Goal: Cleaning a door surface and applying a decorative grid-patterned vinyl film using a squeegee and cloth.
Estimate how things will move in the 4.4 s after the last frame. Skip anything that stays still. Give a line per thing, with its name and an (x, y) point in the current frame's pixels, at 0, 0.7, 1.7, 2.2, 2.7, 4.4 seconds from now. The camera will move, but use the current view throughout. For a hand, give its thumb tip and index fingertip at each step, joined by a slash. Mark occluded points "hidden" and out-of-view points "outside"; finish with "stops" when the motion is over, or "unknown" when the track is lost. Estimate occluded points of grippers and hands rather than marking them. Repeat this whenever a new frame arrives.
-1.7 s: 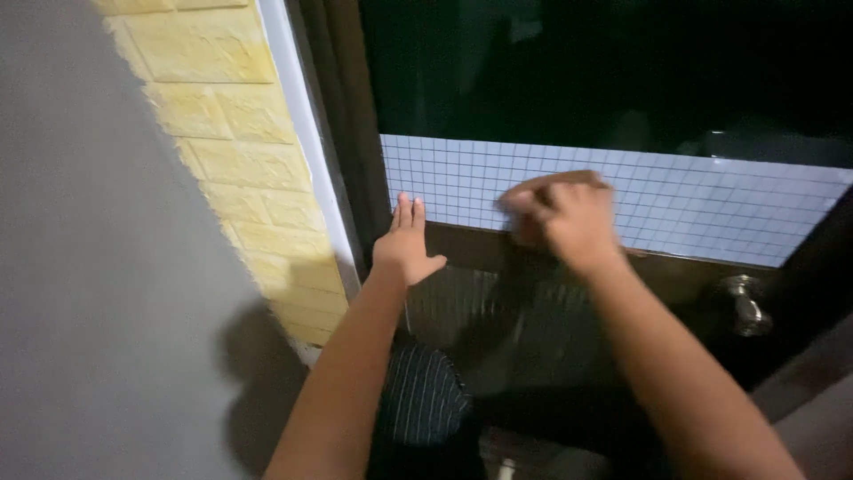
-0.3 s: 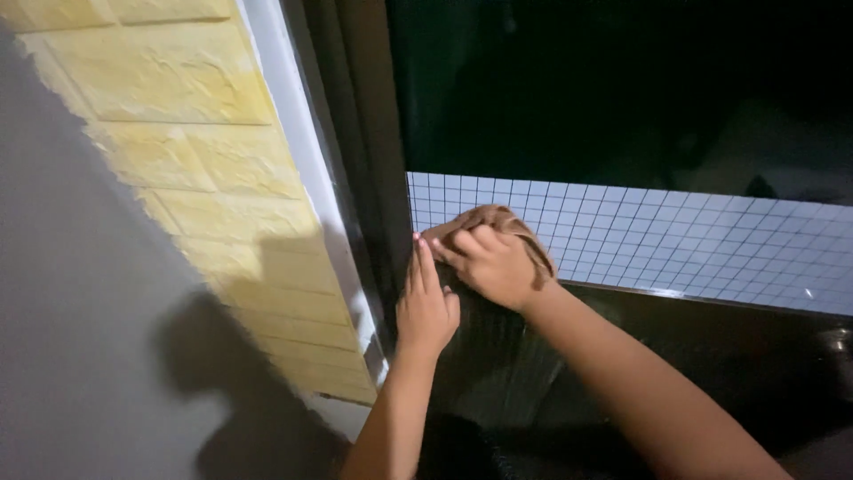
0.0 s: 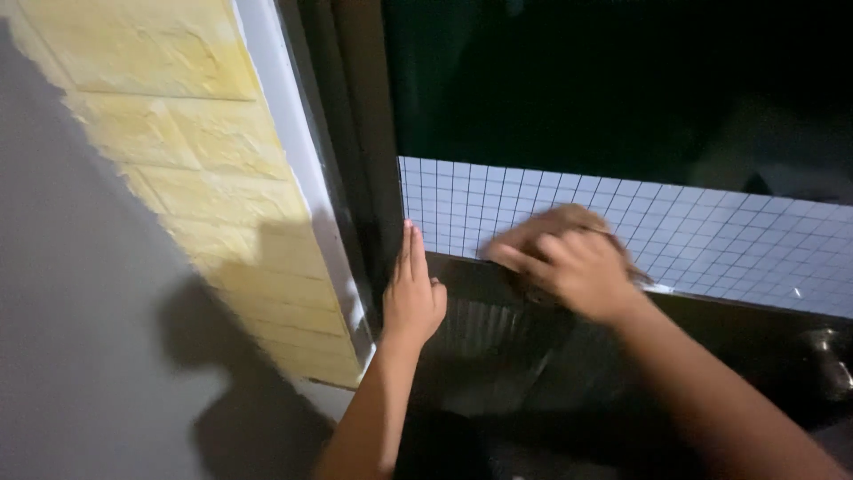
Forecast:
brown cloth: (560, 243) (487, 242) (553, 225) (461, 229) (614, 209) outside
left hand: (429, 281)/(415, 227) (429, 283)/(411, 224) (439, 281)/(432, 254) (413, 287)/(411, 269) (441, 284)/(439, 267) (813, 431)/(830, 420)
right hand: (530, 267)/(509, 254) (454, 268)/(453, 260) (505, 233)/(501, 202) (418, 252)/(427, 249) (579, 218)/(561, 193) outside

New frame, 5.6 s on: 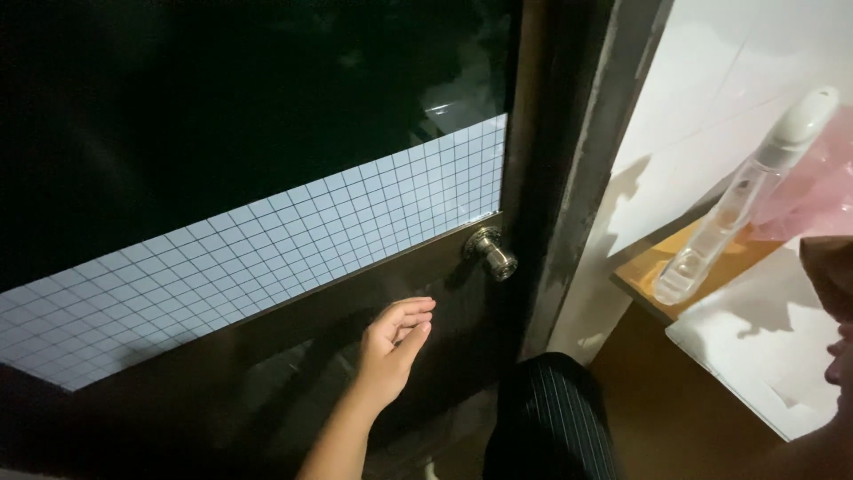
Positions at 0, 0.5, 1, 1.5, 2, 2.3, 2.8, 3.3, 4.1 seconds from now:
red and white squeegee: hidden hidden (805, 311) (329, 247) (283, 243) (283, 241) (281, 237) stops
left hand: (427, 324)/(434, 305) (426, 322)/(431, 302) (414, 322)/(417, 298) (306, 271)/(351, 262) (264, 241)/(292, 243) (264, 238)/(294, 240) (260, 233)/(292, 237) (260, 233)/(292, 247) (261, 229)/(294, 249)

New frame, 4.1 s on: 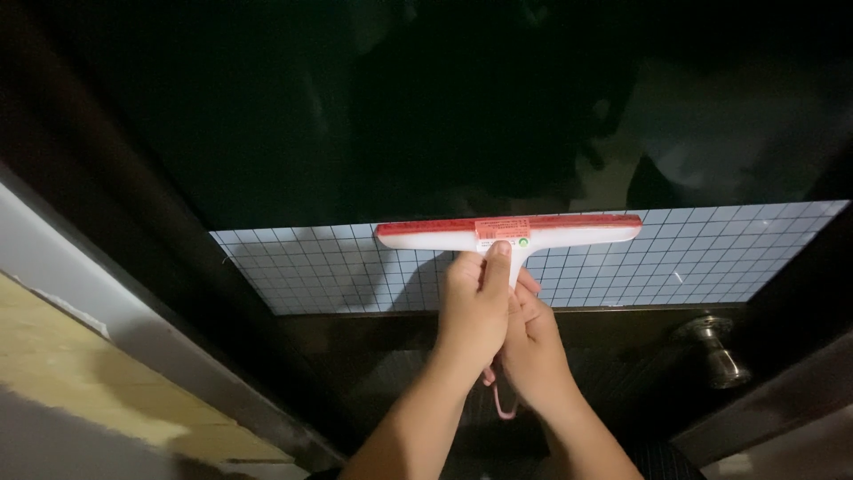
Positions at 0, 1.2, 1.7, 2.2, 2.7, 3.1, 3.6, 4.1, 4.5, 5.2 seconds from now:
red and white squeegee: (505, 251) (645, 281) (649, 263) (658, 249) (651, 253) (676, 296) (756, 398) (734, 343) outside hidden
left hand: (502, 243)/(522, 273) (485, 242)/(502, 241) (503, 233)/(516, 237) (501, 226)/(517, 234) (501, 221)/(512, 225) (471, 266)/(493, 265) (418, 389)/(429, 373) (468, 391)/(465, 421) (559, 314)/(568, 336) outside
right hand: (500, 284)/(479, 322) (624, 304)/(603, 345) (626, 292)/(605, 330) (638, 282)/(620, 327) (631, 280)/(614, 324) (647, 320)/(623, 368) (699, 408)/(683, 437) (705, 404)/(698, 410) (767, 453)/(750, 457) unknown

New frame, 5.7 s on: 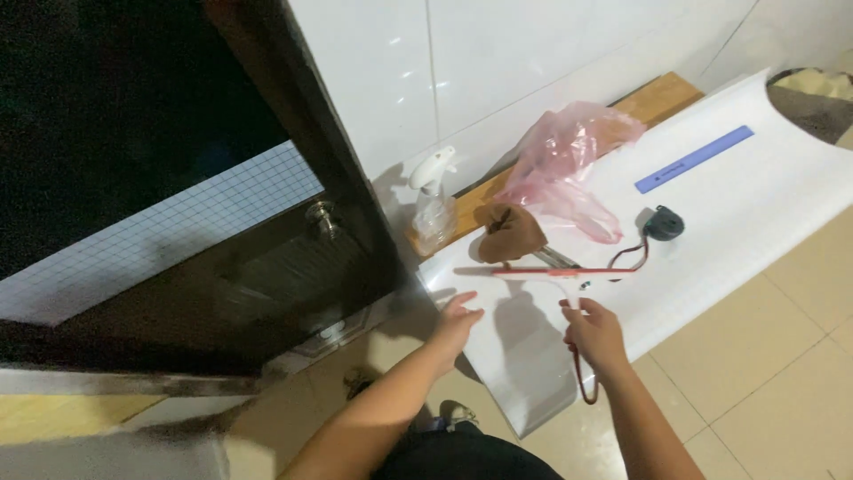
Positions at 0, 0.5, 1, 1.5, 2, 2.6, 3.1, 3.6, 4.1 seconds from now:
red and white squeegee: (568, 285) (568, 303) (562, 283) (547, 289) (560, 274) (562, 276) (530, 276) hidden hidden
short piece of grid-patterned film: hidden hidden hidden (488, 312) (499, 301) (352, 328) (277, 356) (259, 386) (128, 373)
left hand: (479, 312)/(471, 296) (473, 290)/(473, 292) (484, 309)/(494, 302) (455, 297)/(450, 285) (453, 306)/(457, 287) (300, 337)/(286, 297) (238, 404)/(235, 396) (172, 466)/(145, 465) (17, 447)/(44, 410)
right hand: (566, 308)/(565, 304) (568, 324)/(554, 325) (557, 293)/(561, 294) (543, 295)/(543, 308) (555, 279)/(550, 293) (537, 287)/(576, 280) (384, 280)/(360, 323) (312, 315)/(306, 303) (171, 326)/(166, 323)

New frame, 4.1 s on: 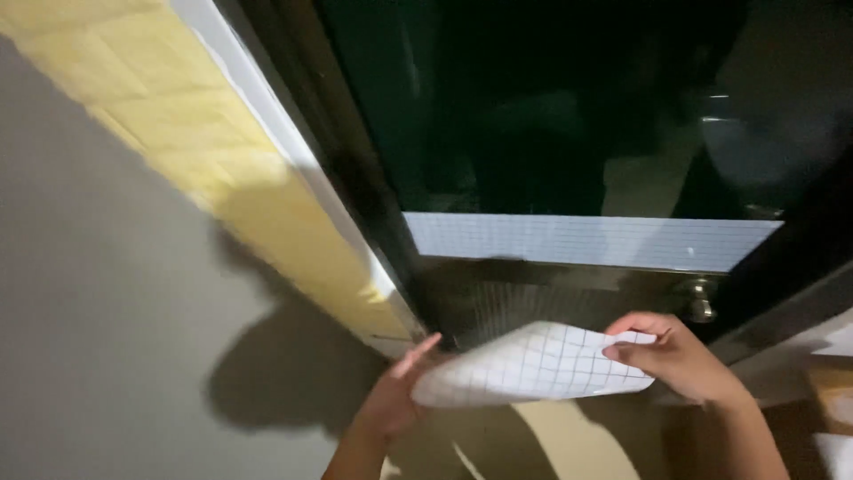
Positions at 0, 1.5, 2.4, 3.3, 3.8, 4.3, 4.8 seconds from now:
short piece of grid-patterned film: (536, 364) (487, 181) (494, 186) (487, 219) (487, 284) (486, 193) (478, 178)
left hand: (426, 362)/(436, 339) (410, 180)/(394, 197) (415, 214)/(417, 224) (475, 234)/(471, 230) (454, 280)/(451, 283) (402, 197)/(397, 209) (418, 227)/(409, 197)
right hand: (606, 353)/(600, 346) (545, 206)/(560, 202) (545, 210)/(553, 197) (571, 263)/(611, 217) (544, 278)/(538, 275) (546, 201)/(556, 196) (541, 179)/(551, 174)

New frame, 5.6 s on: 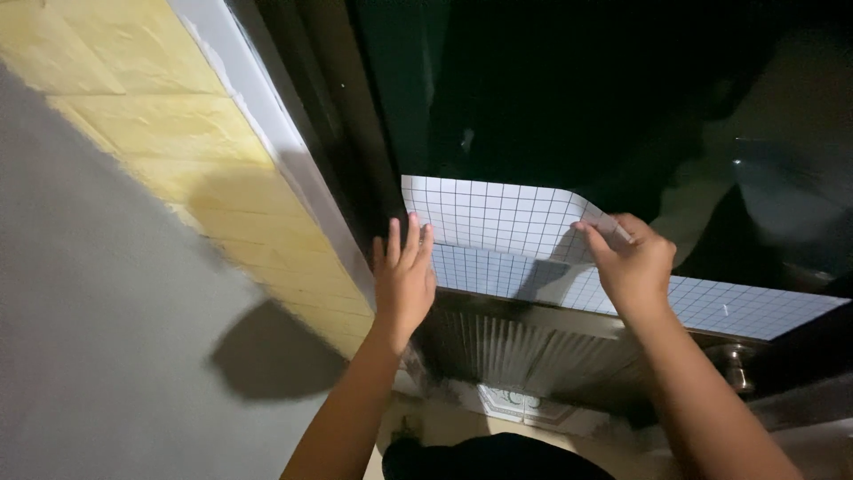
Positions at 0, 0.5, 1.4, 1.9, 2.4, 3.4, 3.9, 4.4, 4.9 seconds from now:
short piece of grid-patterned film: (507, 219) (503, 216) (505, 219) (544, 211) (567, 305) (523, 241) (536, 239) (532, 252) (506, 222)
left hand: (425, 266)/(429, 227) (420, 271)/(418, 224) (434, 267)/(428, 231) (543, 284)/(536, 254) (496, 317)/(511, 301) (471, 287)/(441, 241) (493, 280)/(445, 232) (482, 284)/(434, 239) (429, 269)/(406, 223)
right hand: (582, 227)/(594, 221) (580, 224)/(592, 218) (581, 231)/(599, 223) (598, 289)/(611, 272) (604, 337)/(644, 274) (591, 243)/(598, 236) (622, 246)/(624, 244) (638, 251)/(641, 243) (605, 222)/(603, 215)

